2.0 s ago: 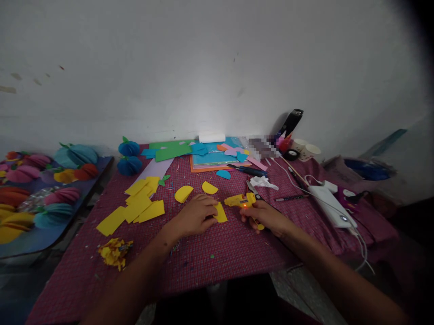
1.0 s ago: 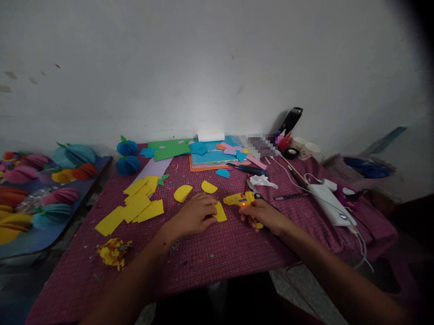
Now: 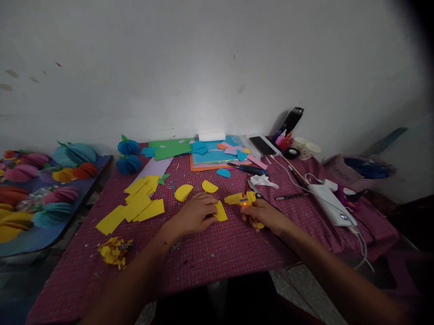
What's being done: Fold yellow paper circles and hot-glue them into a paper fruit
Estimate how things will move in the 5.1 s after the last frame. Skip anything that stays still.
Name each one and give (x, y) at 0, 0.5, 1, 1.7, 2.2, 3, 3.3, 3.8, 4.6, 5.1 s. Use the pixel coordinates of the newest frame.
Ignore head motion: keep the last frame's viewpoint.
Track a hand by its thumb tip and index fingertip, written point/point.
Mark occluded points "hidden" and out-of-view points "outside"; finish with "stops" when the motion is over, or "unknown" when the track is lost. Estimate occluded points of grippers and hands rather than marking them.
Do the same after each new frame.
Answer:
yellow hot glue gun: (245, 200) (245, 200) (246, 201) (246, 201) (251, 207) stops
right hand: (241, 209)/(245, 219) (240, 210)/(245, 219) (240, 210)/(245, 218) (240, 211)/(245, 219) (246, 217)/(252, 227) (246, 218)/(251, 228) stops

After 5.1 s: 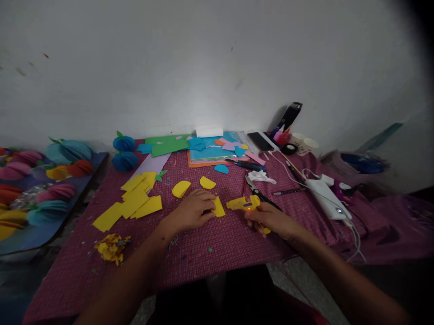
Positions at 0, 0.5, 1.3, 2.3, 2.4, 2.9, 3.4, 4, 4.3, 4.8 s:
yellow hot glue gun: (248, 204) (252, 210) (252, 210) (252, 211) (252, 211) (281, 198) (280, 190) (268, 188) (276, 192) (276, 192)
right hand: (245, 215)/(250, 224) (250, 221)/(255, 232) (250, 221)/(256, 233) (250, 222)/(256, 232) (250, 222)/(256, 232) (275, 212)/(271, 215) (277, 194)/(279, 202) (264, 187)/(264, 190) (217, 189)/(215, 187) (211, 182)/(213, 185)

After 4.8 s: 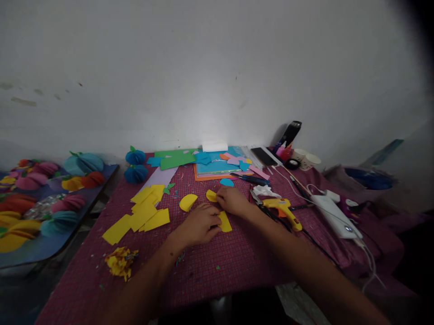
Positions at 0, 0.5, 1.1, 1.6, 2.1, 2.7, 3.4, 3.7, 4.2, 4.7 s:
layered yellow paper fruit segment: (212, 196) (216, 191) (210, 195) (214, 193) (213, 198) (217, 192) stops
folded yellow paper semicircle: (188, 201) (188, 201) (188, 201) (188, 201) (188, 201) (188, 201) (192, 199) (191, 202) (191, 200) (201, 195)
left hand: (221, 230)/(219, 230) (217, 214)/(217, 216) (205, 197)/(203, 199) (206, 198)/(203, 200) (208, 203)/(210, 205) (202, 195)/(204, 191) (190, 205)/(188, 209) (188, 200)/(188, 208) (187, 196)/(186, 203) (198, 193)/(196, 199)
right hand: (218, 197)/(219, 199) (222, 191)/(225, 195) (218, 199)/(221, 205) (225, 191)/(226, 198) (216, 207)/(216, 201) (224, 192)/(223, 198) (224, 234)/(228, 228) (224, 230)/(228, 233) (223, 231)/(228, 234) (216, 210)/(213, 211)

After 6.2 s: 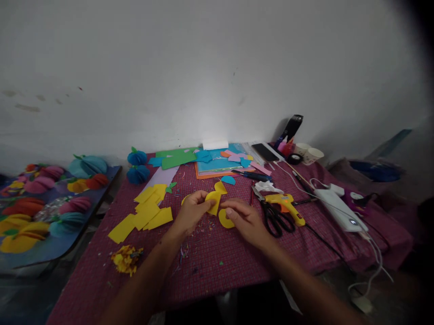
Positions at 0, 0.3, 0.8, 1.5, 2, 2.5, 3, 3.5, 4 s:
folded yellow paper semicircle: (214, 203) (218, 206) (227, 211) (235, 208) (235, 209) (235, 210) (240, 207) (247, 207) (240, 211)
left hand: (216, 201)/(212, 203) (221, 206)/(215, 202) (226, 213)/(225, 201) (222, 223)/(222, 211) (222, 223)/(223, 215) (222, 218)/(223, 221) (218, 212)/(224, 211) (220, 208)/(224, 211) (218, 211)/(225, 214)
right hand: (227, 211)/(221, 208) (221, 228)/(221, 212) (232, 220)/(230, 223) (241, 213)/(243, 221) (238, 210)/(241, 217) (239, 209)/(243, 218) (244, 207)/(244, 214) (249, 206)/(249, 213) (245, 209)/(244, 218)

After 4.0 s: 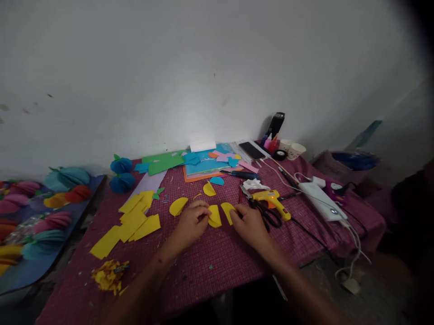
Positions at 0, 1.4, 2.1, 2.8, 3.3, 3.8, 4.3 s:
folded yellow paper semicircle: (214, 216) (208, 207) (210, 222) stops
folded yellow paper semicircle: (228, 212) (218, 220) (221, 219) (219, 221) stops
left hand: (206, 215)/(213, 216) (204, 206)/(206, 208) (209, 222)/(209, 208) (211, 221)/(209, 209) (212, 220)/(210, 209) (209, 220)/(211, 213) (209, 219)/(213, 213)
right hand: (232, 210)/(232, 218) (220, 219)/(218, 217) (225, 216)/(222, 220) (223, 215)/(222, 224) stops

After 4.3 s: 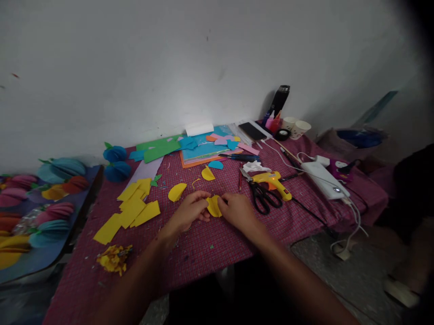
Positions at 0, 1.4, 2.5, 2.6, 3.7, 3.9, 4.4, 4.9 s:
folded yellow paper semicircle: (212, 207) (210, 204) (211, 207) (212, 205) (214, 198) (214, 199) (215, 198) (216, 204)
left hand: (208, 203)/(212, 197) (212, 206)/(213, 196) (208, 191)/(213, 198) (207, 191)/(216, 199) (209, 197)/(206, 203) (209, 197)/(207, 203) (209, 197)/(208, 203) (211, 205)/(212, 207)
right hand: (220, 198)/(222, 205) (217, 198)/(219, 206) (213, 215)/(214, 210) (213, 209)/(216, 211) (218, 199)/(224, 205) (219, 199)/(223, 205) (220, 199)/(224, 205) (221, 207)/(223, 209)

